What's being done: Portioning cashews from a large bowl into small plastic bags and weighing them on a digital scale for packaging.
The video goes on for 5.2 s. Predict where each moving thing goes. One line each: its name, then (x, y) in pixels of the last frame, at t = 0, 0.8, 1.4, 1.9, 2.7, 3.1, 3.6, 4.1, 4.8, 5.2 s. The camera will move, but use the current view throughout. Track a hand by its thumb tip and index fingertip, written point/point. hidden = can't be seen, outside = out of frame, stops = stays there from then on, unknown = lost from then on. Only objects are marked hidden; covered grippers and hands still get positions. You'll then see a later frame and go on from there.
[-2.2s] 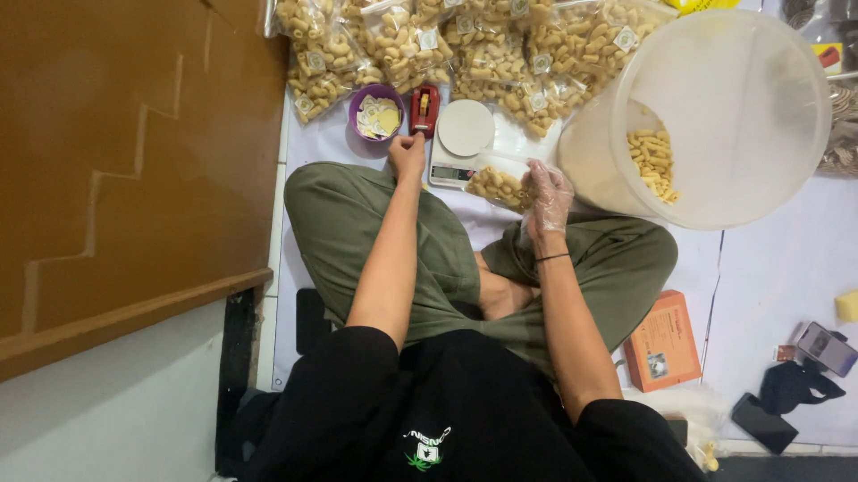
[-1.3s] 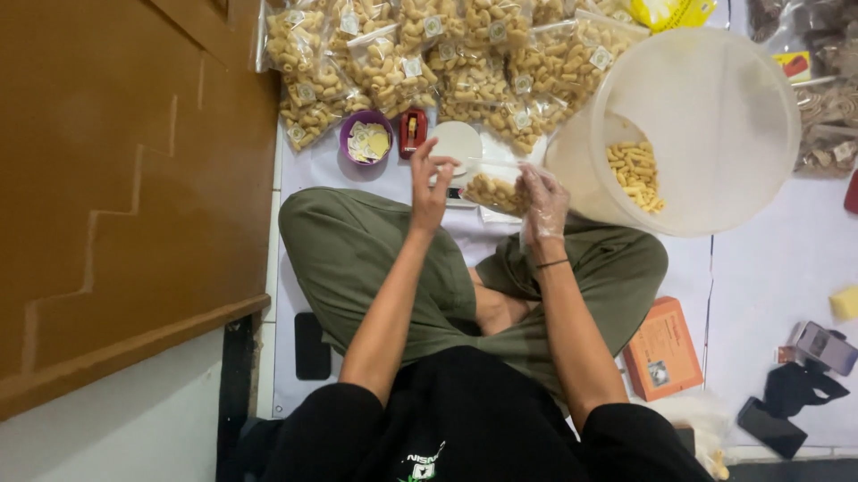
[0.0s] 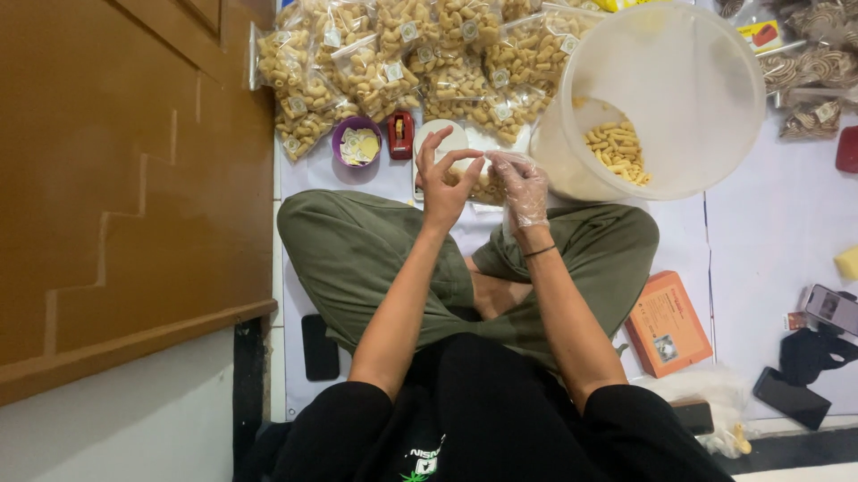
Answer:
filled clear bag of cashews: (480, 182) (482, 179) (484, 175) (483, 174) (487, 166) (478, 182) (478, 176) (473, 184) (495, 82) (503, 110)
left hand: (483, 161)/(480, 154) (486, 161)/(484, 155) (481, 157)/(480, 151) (488, 151)/(474, 140) (482, 151)/(491, 143) (456, 132)/(469, 141) (471, 145)/(473, 150) (471, 179)/(462, 157) (501, 112)/(471, 89) (493, 126)/(482, 115)
right hand: (491, 155)/(489, 153) (494, 151)/(491, 150) (491, 152)/(488, 151) (494, 150)/(490, 151) (496, 144)/(504, 143) (502, 146)/(510, 150) (507, 142)/(512, 146) (495, 147)/(502, 152) (499, 103)/(519, 101) (530, 118)/(522, 110)

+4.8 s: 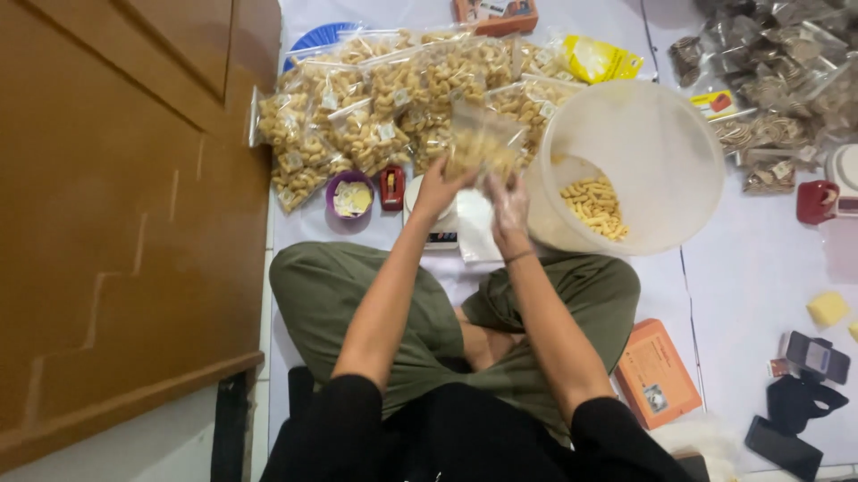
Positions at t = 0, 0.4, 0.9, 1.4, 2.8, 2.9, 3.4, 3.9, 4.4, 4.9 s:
filled clear bag of cashews: (481, 145) (493, 170) stops
clear plastic zip bag: hidden hidden hidden (486, 225) (495, 240) (495, 238) (438, 155) (435, 185) (480, 190) (491, 218)
left hand: (487, 174)/(459, 152) (480, 184)/(470, 173) (474, 264)/(480, 251) (474, 242)/(483, 247) (496, 249)/(492, 246) (498, 241)/(493, 235) (422, 179)/(425, 170) (418, 197)/(419, 193) (421, 198)/(391, 175) (477, 217)/(479, 205)
right hand: (486, 165)/(504, 162) (514, 174)/(507, 166) (509, 208)/(513, 197) (505, 238)/(504, 239) (521, 241)/(506, 221) (525, 233)/(515, 207) (501, 215)/(484, 201) (458, 211)/(448, 202) (504, 196)/(508, 197) (510, 217)/(512, 218)

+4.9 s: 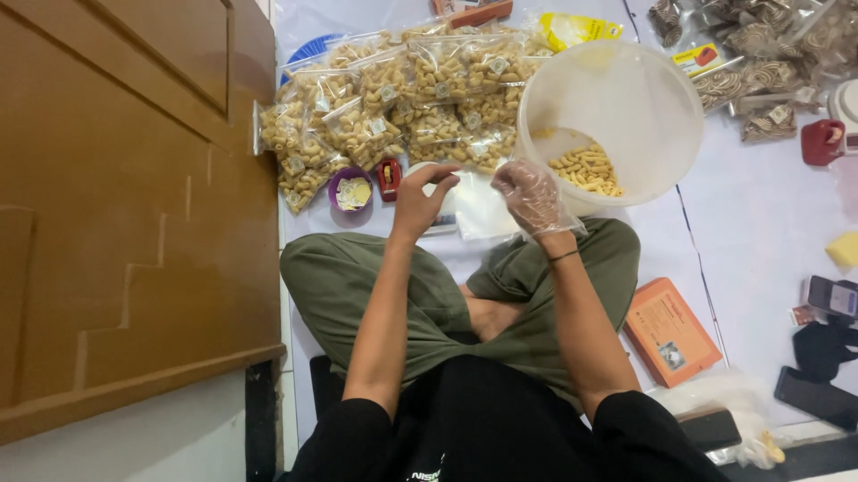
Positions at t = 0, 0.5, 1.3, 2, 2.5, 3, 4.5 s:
clear plastic zip bag: (476, 181) (480, 176) (457, 182) (457, 187) (465, 153) (456, 165) (454, 145)
left hand: (461, 179)/(462, 167) (479, 168)/(471, 167) (448, 179)/(443, 180) (453, 177)/(444, 179) (411, 154)/(437, 152) (428, 156)/(427, 155) (411, 164)/(417, 151)
right hand: (494, 178)/(496, 178) (485, 167)/(498, 134) (468, 186)/(470, 184) (457, 175)/(460, 172) (485, 178)/(493, 161) (500, 169)/(477, 162) (496, 161)/(493, 165)

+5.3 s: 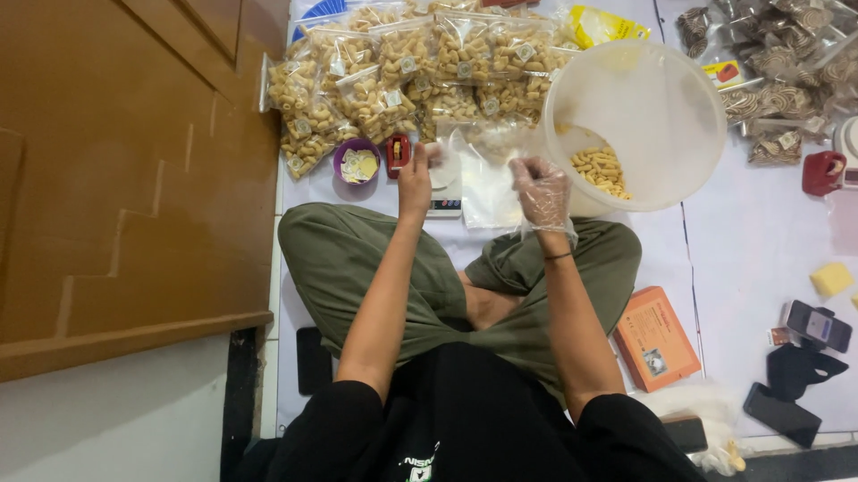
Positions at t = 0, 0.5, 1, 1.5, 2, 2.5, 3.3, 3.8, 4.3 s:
clear plastic zip bag: (480, 150) (496, 176) (494, 158) (488, 164) (481, 156) (587, 179) (563, 182) stops
large translucent plastic tub: (629, 129) (629, 129) (629, 129) (629, 129) (626, 133) (610, 162) (607, 169) stops
left hand: (416, 143)/(442, 153) (481, 171)/(483, 156) (485, 169)/(487, 183) (477, 160)/(487, 147) (468, 137)/(477, 118) (563, 147)/(592, 144) (549, 167)/(562, 163) (545, 167)/(561, 168) (539, 169)/(560, 171)
right hand: (512, 159)/(513, 166) (519, 165)/(523, 169) (525, 164)/(526, 176) (511, 167)/(508, 173) (564, 145)/(579, 172) (533, 215)/(539, 221) (539, 185)/(566, 174) (557, 191)/(592, 157) (596, 164)/(587, 163)

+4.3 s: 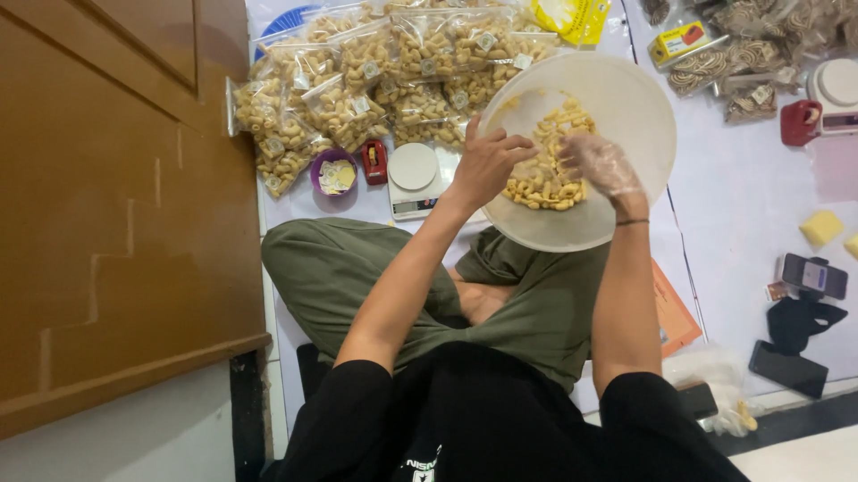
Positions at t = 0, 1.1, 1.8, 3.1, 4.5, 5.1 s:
clear plastic zip bag: (536, 161) (541, 156) (536, 150) (535, 152) (536, 137) (539, 139)
left hand: (511, 155)/(532, 155) (510, 149)/(537, 135) (504, 151)/(538, 127) (507, 156)/(534, 137) (510, 155)/(547, 120) (510, 155)/(546, 118)
right hand: (567, 143)/(559, 143) (560, 181)/(566, 161) (558, 161)/(556, 136) (542, 178)/(544, 180) (539, 153)/(562, 118) (530, 177)/(536, 160)

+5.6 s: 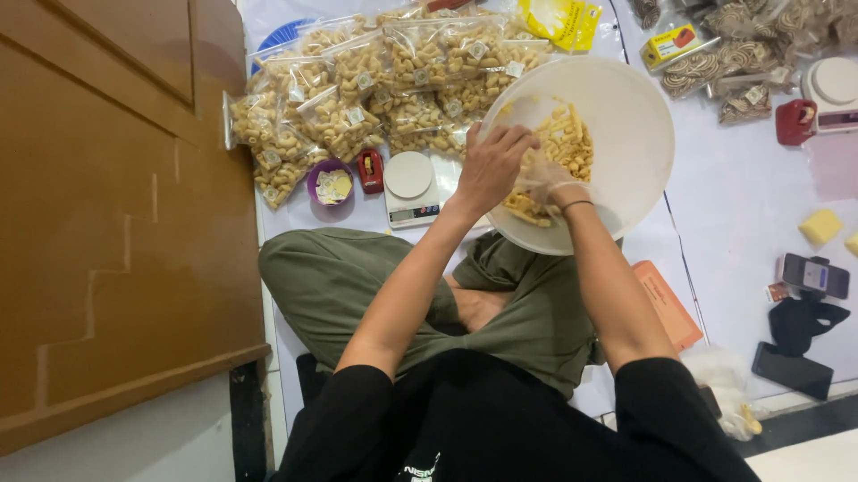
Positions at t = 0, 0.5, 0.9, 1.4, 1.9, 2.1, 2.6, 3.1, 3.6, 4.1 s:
left hand: (511, 156)/(534, 144) (504, 157)/(539, 132) (504, 158)/(540, 119) stops
right hand: (527, 196)/(529, 187) (545, 182)/(544, 165) (538, 162)/(544, 139) (540, 150)/(533, 125) (530, 177)/(523, 165) (516, 193)/(519, 186) (525, 195)/(526, 197) (589, 149)/(592, 133) (531, 147)/(538, 119) (535, 139)/(536, 145)

